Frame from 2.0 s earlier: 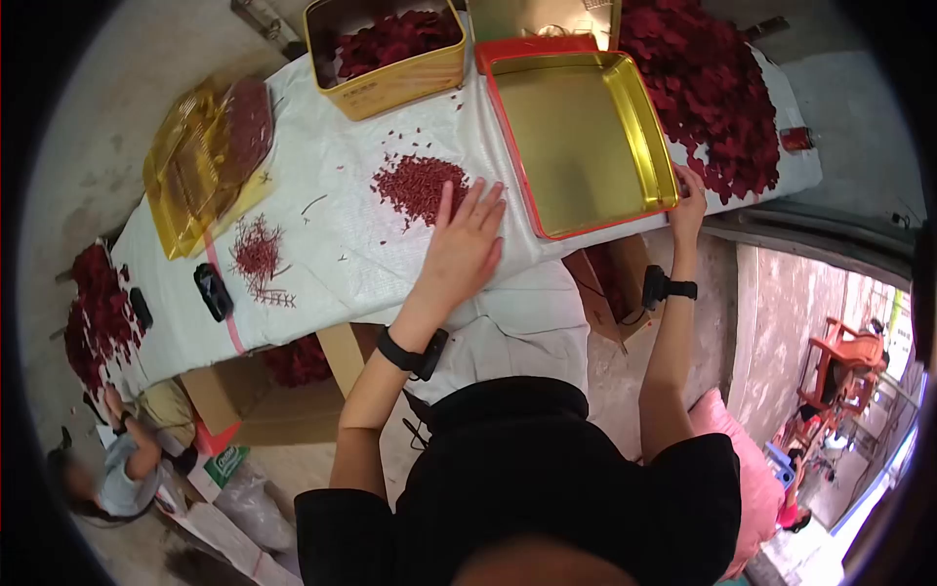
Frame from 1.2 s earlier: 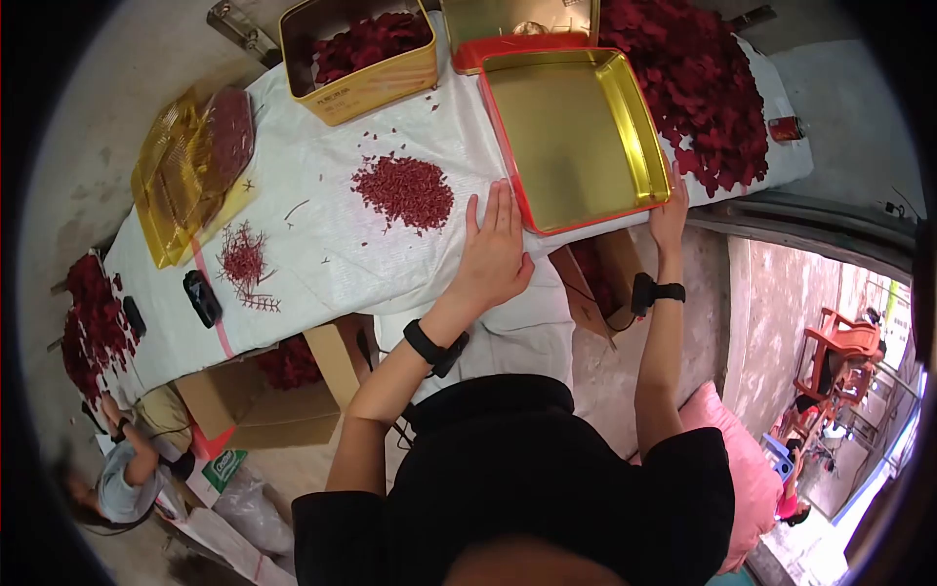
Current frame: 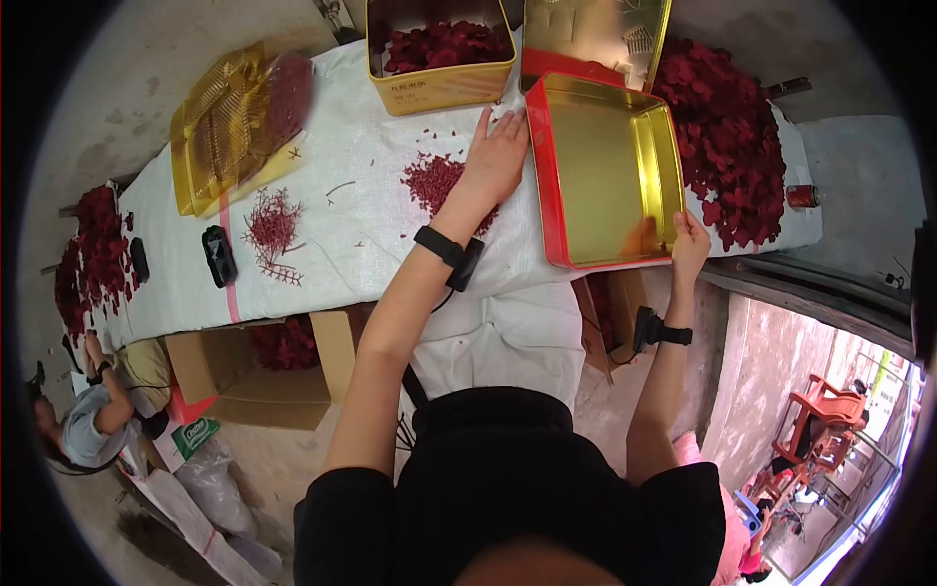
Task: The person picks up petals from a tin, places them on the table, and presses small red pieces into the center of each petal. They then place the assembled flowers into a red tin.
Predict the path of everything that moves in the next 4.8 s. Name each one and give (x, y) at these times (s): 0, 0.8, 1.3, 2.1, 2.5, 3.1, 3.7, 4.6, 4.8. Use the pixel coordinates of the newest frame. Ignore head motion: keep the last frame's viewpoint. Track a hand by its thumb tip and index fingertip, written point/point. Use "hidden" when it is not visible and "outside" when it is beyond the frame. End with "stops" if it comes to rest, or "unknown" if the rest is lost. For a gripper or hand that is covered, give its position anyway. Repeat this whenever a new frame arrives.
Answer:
pile of small red pieces: (436, 185) (436, 185) (436, 185) (439, 190) (426, 166) hidden hidden (431, 167) (431, 167)
bunch of dark red petals: (441, 45) (464, 47) (455, 39) (417, 46) (427, 46) (435, 146) (448, 164) (461, 193) (482, 201)
left hand: (511, 151)/(527, 117) (471, 58)/(481, 27) (443, 40)/(452, 18) (411, 22)/(417, 9) (416, 18)/(415, 8) (443, 144)/(445, 126) (446, 172)/(435, 141) (472, 166)/(474, 158) (490, 184)/(490, 172)
right hand: (679, 213)/(682, 205) (675, 216)/(678, 209) (673, 216)/(676, 206) (422, 246)/(467, 177) (413, 185)/(442, 138) (407, 204)/(489, 104) (453, 136)/(442, 153) (451, 195)/(442, 167) (471, 202)/(467, 166)

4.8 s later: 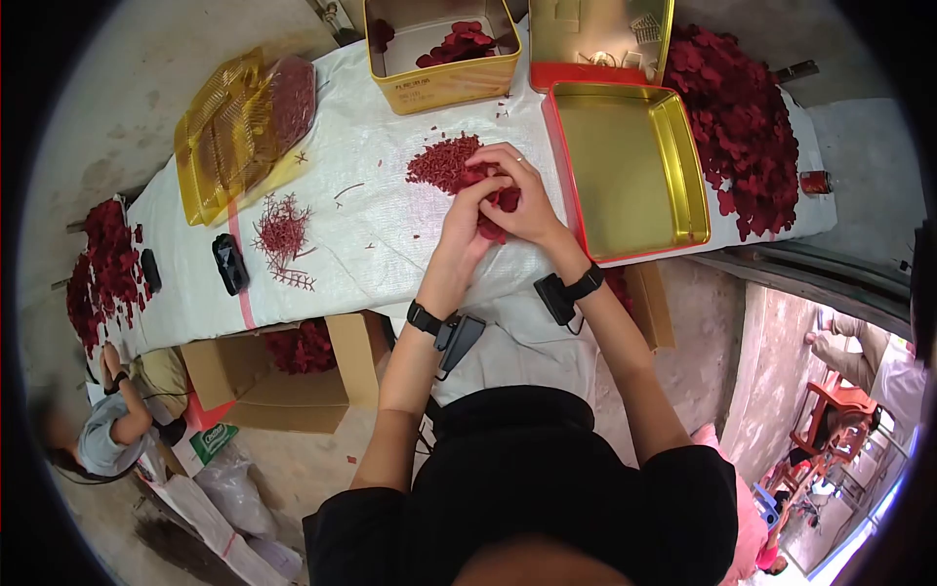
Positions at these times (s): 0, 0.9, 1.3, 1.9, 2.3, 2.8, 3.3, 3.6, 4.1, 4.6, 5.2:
pile of small red pieces: (444, 163) (444, 163) (444, 163) (424, 185) (427, 202) (433, 209) (443, 196) stops
bunch of dark red petals: (493, 198) (430, 177) (354, 221) (363, 230) (367, 231) (367, 231) (362, 242) (361, 242) (387, 220) (396, 196) (397, 206)
red four-lobed petal: hidden hidden hidden hidden hidden hidden hidden hidden (413, 217) (431, 197) (465, 180)
left hand: (501, 181)/(501, 168) (408, 161)/(414, 163) (348, 203)/(348, 205) (365, 219)/(358, 220) (368, 219)/(361, 220) (371, 218)/(362, 222) (361, 231)/(355, 233) (361, 230)/(355, 232) (388, 206)/(381, 210) (410, 179)/(401, 185) (404, 181)/(400, 169)
right hand: (483, 199)/(476, 163) (439, 190)/(446, 148) (508, 116)/(502, 97) (429, 156)/(419, 142) (446, 212)/(434, 188) (418, 190)/(400, 178) (412, 232)/(402, 217) (422, 241)/(416, 232) (420, 220)/(423, 210) (444, 193)/(450, 183) (482, 175)/(489, 168)

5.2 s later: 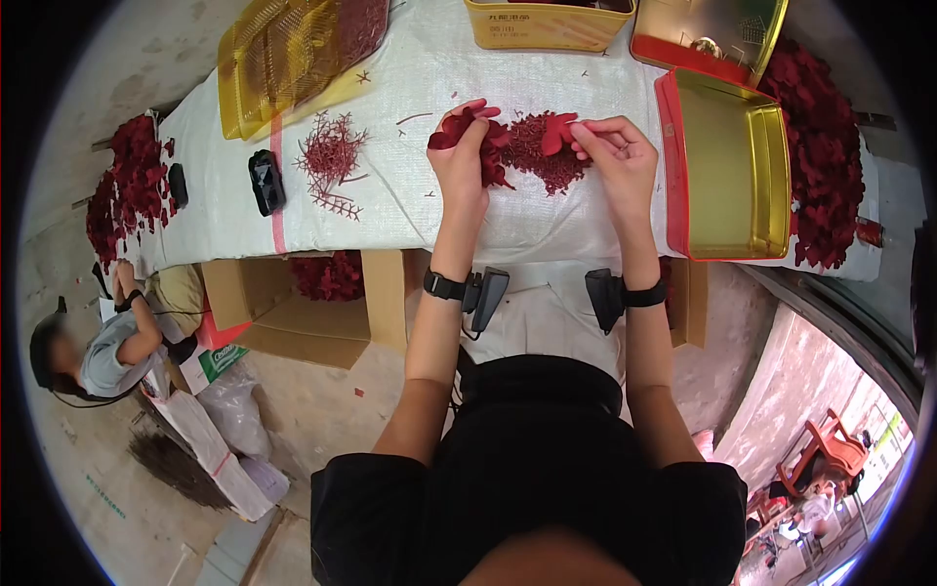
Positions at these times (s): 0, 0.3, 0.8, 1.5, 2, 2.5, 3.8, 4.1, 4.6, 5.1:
bunch of dark red petals: (473, 144) (497, 151) (518, 159) (520, 172) (480, 173) (525, 177) (530, 181) (531, 183) (534, 188) (535, 191)
red four-lobed petal: (556, 132) (564, 111) (552, 130) (552, 167) (502, 145) (561, 156) (566, 155) (574, 163) (573, 170) (575, 175)
left hand: (485, 118)/(483, 105) (526, 131)/(529, 129) (549, 136)/(546, 134) (546, 155)/(538, 149) (487, 148)/(486, 146) (551, 158)/(543, 153) (557, 167)/(552, 161) (557, 171)/(555, 163) (561, 179)/(557, 169) (560, 185)/(554, 179)
right hand: (577, 130)/(584, 125) (587, 139)/(590, 133) (583, 150)/(586, 139) (573, 167)/(579, 152) (588, 159)/(587, 149) (579, 162)/(579, 150) (565, 167)/(574, 136) (571, 168)/(571, 156) (578, 167)/(575, 160) (581, 170)/(577, 165)

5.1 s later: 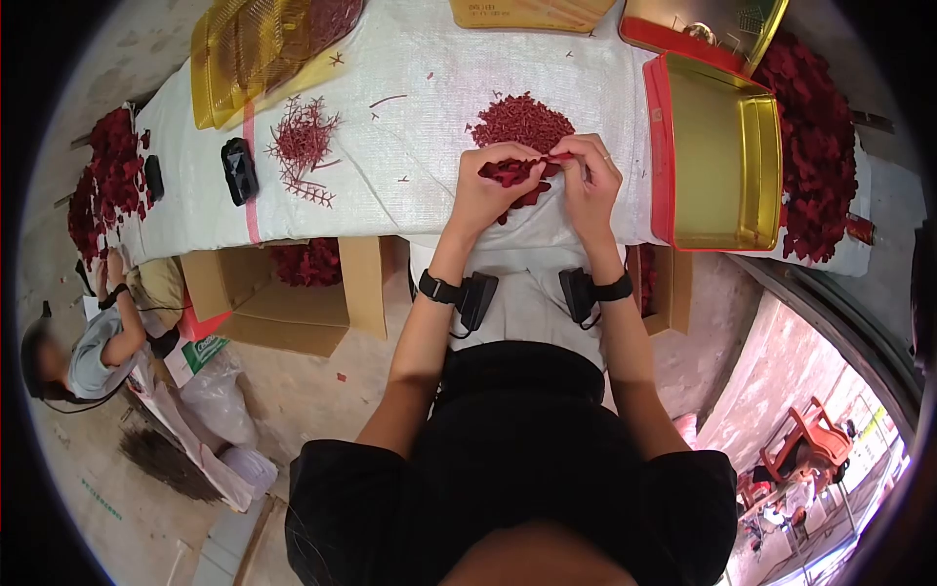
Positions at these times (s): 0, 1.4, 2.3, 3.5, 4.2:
bunch of dark red petals: (512, 176) (487, 168) (493, 171) (478, 169) (481, 172)
red four-lobed petal: (555, 160) (694, 126) stops
dark red four-lobed petal: hidden (534, 164) (528, 149) (499, 142) (511, 141)
left hand: (539, 170)/(534, 163) (508, 144)/(507, 141) (524, 163)/(516, 144) (498, 146)/(492, 135) (502, 143)/(498, 139)
right hand: (562, 154)/(558, 149) (549, 161)/(554, 149) (543, 170)/(548, 158) (554, 145)/(562, 129) (543, 148)/(548, 137)

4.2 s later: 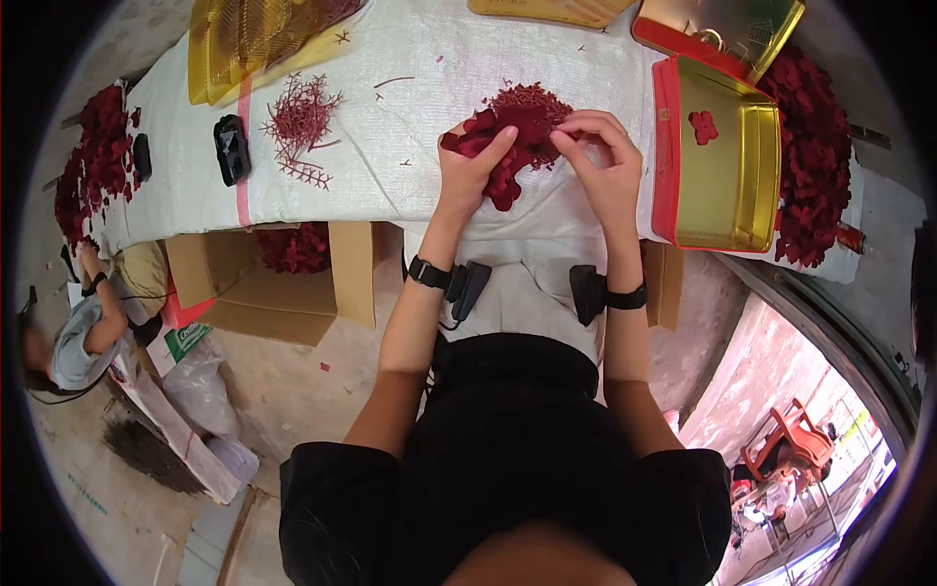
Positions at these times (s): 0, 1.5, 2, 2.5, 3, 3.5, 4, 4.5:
dark red four-lobed petal: (524, 129) (528, 131) (590, 59) stops
left hand: (514, 130)/(509, 126) (520, 144)/(517, 135) (530, 149)/(525, 135) (523, 143)/(510, 117) (516, 136)/(509, 122) stops

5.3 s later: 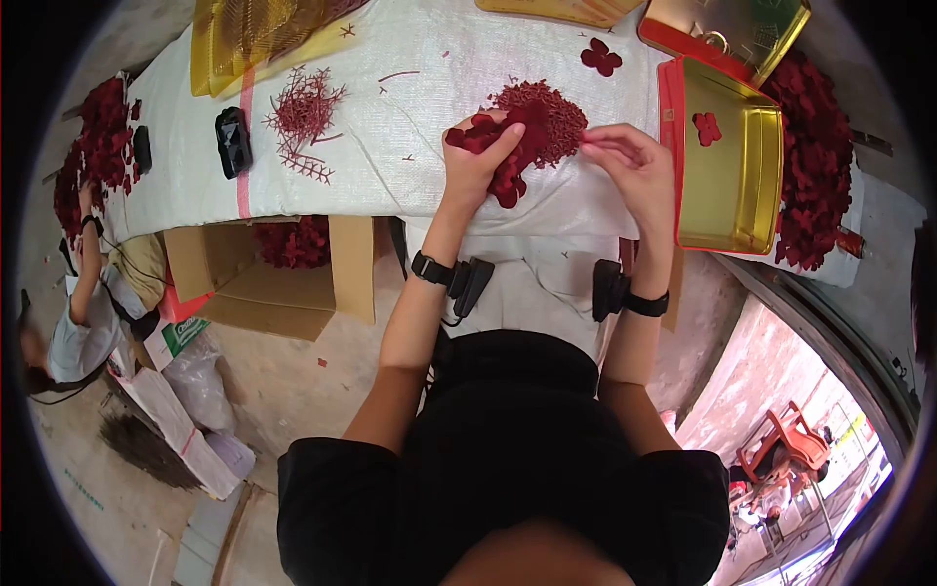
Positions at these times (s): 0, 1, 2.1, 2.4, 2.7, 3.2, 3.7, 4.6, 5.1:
bunch of dark red petals: (492, 152) (499, 157) (505, 165) (504, 164) (503, 163) (506, 165) (506, 162) (504, 162) (512, 161)
red four-lobed petal: (527, 123) (541, 132) (552, 150) (549, 151) (556, 146) (551, 151) (546, 147) (551, 150) (559, 141)
left hand: (519, 129)/(512, 118) (527, 138)/(526, 127) (531, 148)/(536, 141) (533, 146)/(536, 139) (534, 146)/(537, 139) (535, 147)/(537, 140) (531, 145)/(533, 135) (535, 146)/(538, 137) (536, 145)/(542, 133)
right hand: (587, 149)/(589, 135) (536, 143)/(552, 102) (556, 146)/(561, 135) (558, 150)/(560, 144) (557, 143)/(564, 134) (556, 147)/(556, 134) (560, 144)/(554, 133) (563, 144)/(561, 137) (559, 142)/(560, 128)

